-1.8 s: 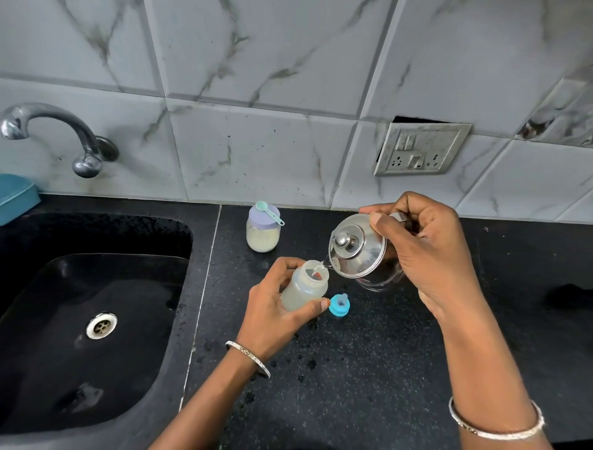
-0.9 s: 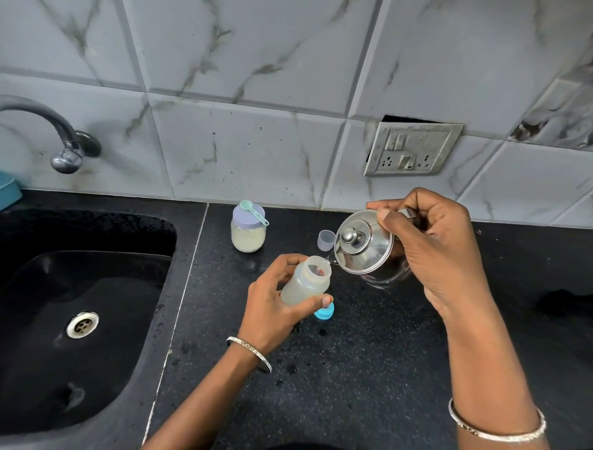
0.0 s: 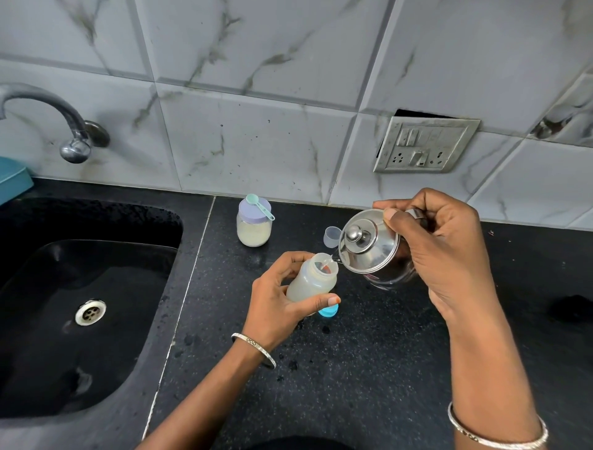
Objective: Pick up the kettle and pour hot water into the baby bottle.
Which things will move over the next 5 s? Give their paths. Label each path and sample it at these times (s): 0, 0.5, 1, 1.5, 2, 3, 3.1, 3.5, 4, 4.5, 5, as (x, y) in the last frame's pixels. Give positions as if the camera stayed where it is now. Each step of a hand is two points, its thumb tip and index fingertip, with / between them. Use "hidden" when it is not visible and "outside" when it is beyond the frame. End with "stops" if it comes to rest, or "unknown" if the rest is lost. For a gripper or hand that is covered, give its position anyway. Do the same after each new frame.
right hand: (385, 214)/(391, 220) (386, 214)/(391, 220) (387, 213)/(392, 220) (386, 213)/(392, 220) (386, 215)/(392, 223) (383, 218)/(389, 225) (384, 218)/(390, 224) (388, 218)/(393, 226) (386, 218)/(392, 226) (384, 220)/(389, 226) (393, 222)/(403, 230)

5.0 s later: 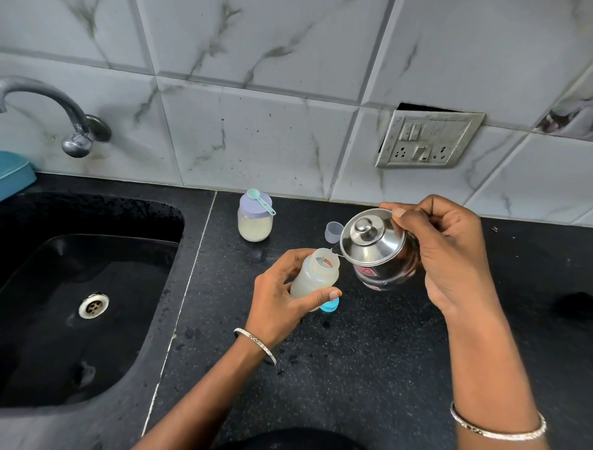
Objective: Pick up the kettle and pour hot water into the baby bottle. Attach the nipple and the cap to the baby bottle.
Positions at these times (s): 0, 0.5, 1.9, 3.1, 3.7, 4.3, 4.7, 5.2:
small steel kettle: (380, 249) (384, 241) (406, 232) (392, 212) (389, 226) stops
translucent baby bottle: (315, 275) (308, 272) (304, 268) (291, 252) (292, 261) (301, 277) (306, 281) (320, 286)
nipple with blue collar: (329, 304) (329, 304) (329, 304) (329, 304) (328, 299) (326, 250) (328, 260) (343, 266)
left hand: (338, 289)/(319, 251) (330, 284)/(311, 252) (325, 279)/(305, 249) (314, 260)/(287, 237) (317, 270)/(290, 244) (329, 290)/(308, 254) (338, 294)/(318, 255) (349, 298)/(331, 259)
right hand: (394, 215)/(404, 223) (408, 221)/(421, 228) (417, 226)/(432, 232) (392, 231)/(399, 235) (321, 307)/(323, 275) (327, 267)/(315, 233) (329, 274)/(311, 243) (353, 278)/(326, 256)

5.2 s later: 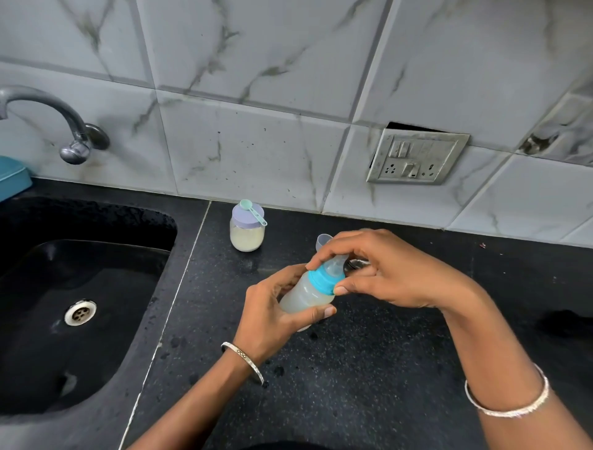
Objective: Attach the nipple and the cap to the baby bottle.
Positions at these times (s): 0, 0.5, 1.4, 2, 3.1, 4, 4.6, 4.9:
translucent baby bottle: (305, 296) (304, 292) (295, 291) (293, 289) (295, 304) (274, 277) (267, 273) (272, 285)
nipple with blue collar: (327, 276) (328, 274) (319, 269) (312, 263) (310, 272) (285, 248) (277, 242) (280, 252)
clear plastic bottle cap: (323, 242) (323, 242) (323, 242) (323, 242) (323, 242) (323, 242) (314, 252) (307, 201)
left hand: (332, 308)/(316, 269) (336, 306)/(322, 266) (324, 304)/(314, 257) (318, 298)/(306, 258) (307, 307)/(311, 278) (296, 273)/(280, 248) (286, 269)/(275, 246) (294, 281)/(283, 254)
right hand: (336, 288)/(310, 266) (311, 272)/(321, 261) (316, 298)/(302, 238) (302, 285)/(305, 243) (297, 289)/(295, 256) (297, 265)/(311, 239) (311, 257)/(316, 243) (310, 198)/(305, 188)

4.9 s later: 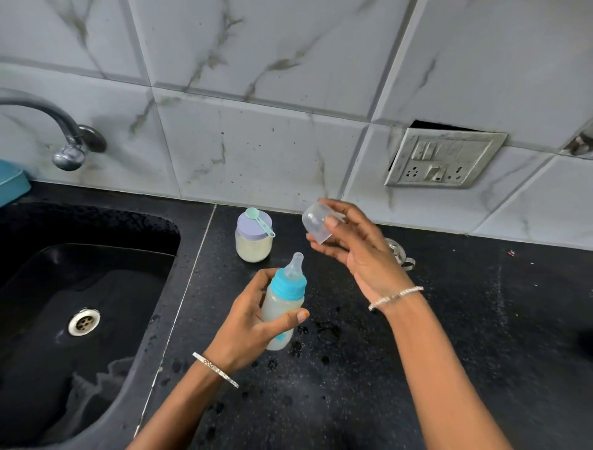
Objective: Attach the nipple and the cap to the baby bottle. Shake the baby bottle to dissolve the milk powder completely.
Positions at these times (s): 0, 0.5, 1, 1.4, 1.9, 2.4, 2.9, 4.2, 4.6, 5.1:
translucent baby bottle: (280, 317) (287, 339) (289, 337) (291, 323) (303, 327) (310, 318) (310, 327) (352, 312) (345, 341) (363, 311)
nipple with blue collar: (289, 281) (297, 300) (300, 306) (308, 298) (327, 289) (330, 275) (331, 283) (382, 280) (357, 294) (390, 278)
clear plastic bottle cap: (321, 222) (333, 251) (321, 297) (323, 299) (337, 277) (339, 263) (340, 271) (393, 272) (361, 283) (398, 271)
left hand: (304, 315)/(292, 280) (321, 336)/(304, 292) (326, 341)/(292, 287) (326, 329)/(291, 290) (316, 326)/(304, 274) (291, 293)/(315, 311) (299, 302)/(319, 320) (252, 326)/(239, 298) stops
right hand: (324, 220)/(318, 206) (336, 254)/(339, 213) (316, 304)/(332, 269) (314, 314)/(328, 264) (305, 310)/(342, 247) (288, 324)/(344, 232) (295, 329)/(337, 250) (341, 308)/(399, 245) (334, 331)/(365, 251) (361, 289)/(394, 248)

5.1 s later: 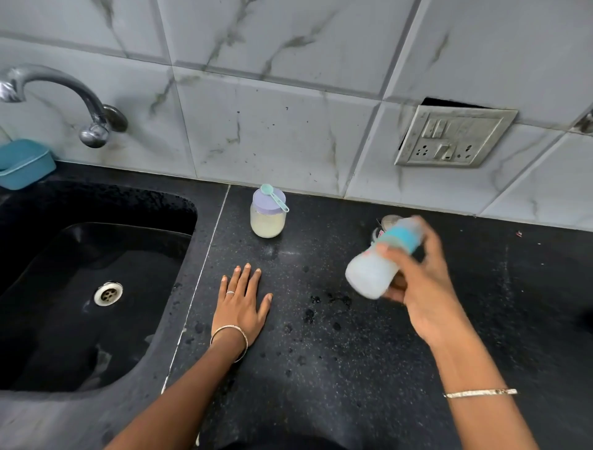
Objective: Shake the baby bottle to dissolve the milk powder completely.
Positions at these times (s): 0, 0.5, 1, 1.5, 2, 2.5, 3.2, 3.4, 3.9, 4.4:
translucent baby bottle: (375, 270) (354, 292) (372, 271) (361, 323) (377, 285) (336, 312) (338, 321) (347, 304) (359, 285) (327, 324)
nipple with blue collar: (401, 239) (368, 253) (399, 246) (369, 281) (404, 255) (349, 268) (353, 279) (373, 269) (388, 258) (336, 281)
clear plastic bottle cap: (410, 230) (374, 241) (409, 238) (373, 267) (415, 245) (355, 253) (359, 265) (383, 259) (399, 249) (339, 266)
right hand: (374, 247)/(405, 213) (346, 273)/(372, 228) (373, 253)/(402, 227) (352, 305)/(375, 247) (376, 273)/(419, 224) (329, 302)/(361, 233) (330, 304)/(373, 239) (343, 291)/(384, 241) (357, 275)/(413, 227) (319, 316)/(338, 238)

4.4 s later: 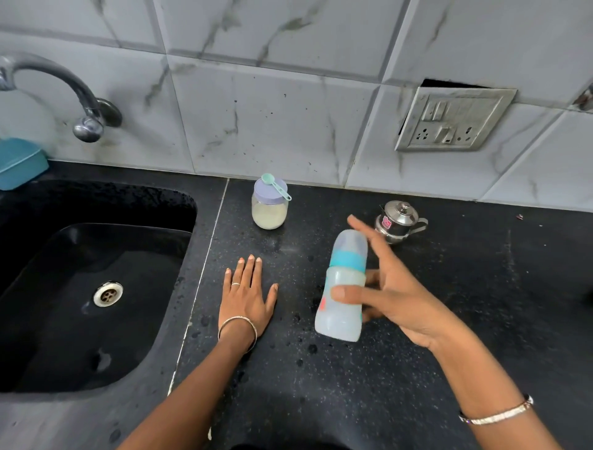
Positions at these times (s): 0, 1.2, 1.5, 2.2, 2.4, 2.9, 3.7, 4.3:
translucent baby bottle: (341, 304) (355, 278) (349, 281) (352, 299) (371, 262) (360, 287) (366, 259) (349, 297)
nipple with blue collar: (347, 260) (384, 245) (376, 247) (365, 257) (408, 240) (381, 251) (399, 239) (362, 259)
clear plastic bottle cap: (350, 244) (396, 234) (387, 236) (370, 244) (421, 233) (388, 241) (410, 233) (368, 244)
right hand: (332, 296)/(347, 217) (355, 262)/(387, 220) (348, 265)/(378, 223) (348, 272)/(367, 230) (377, 247)/(412, 220) (362, 264)/(386, 228) (376, 246)/(403, 221) (348, 281)/(367, 222)

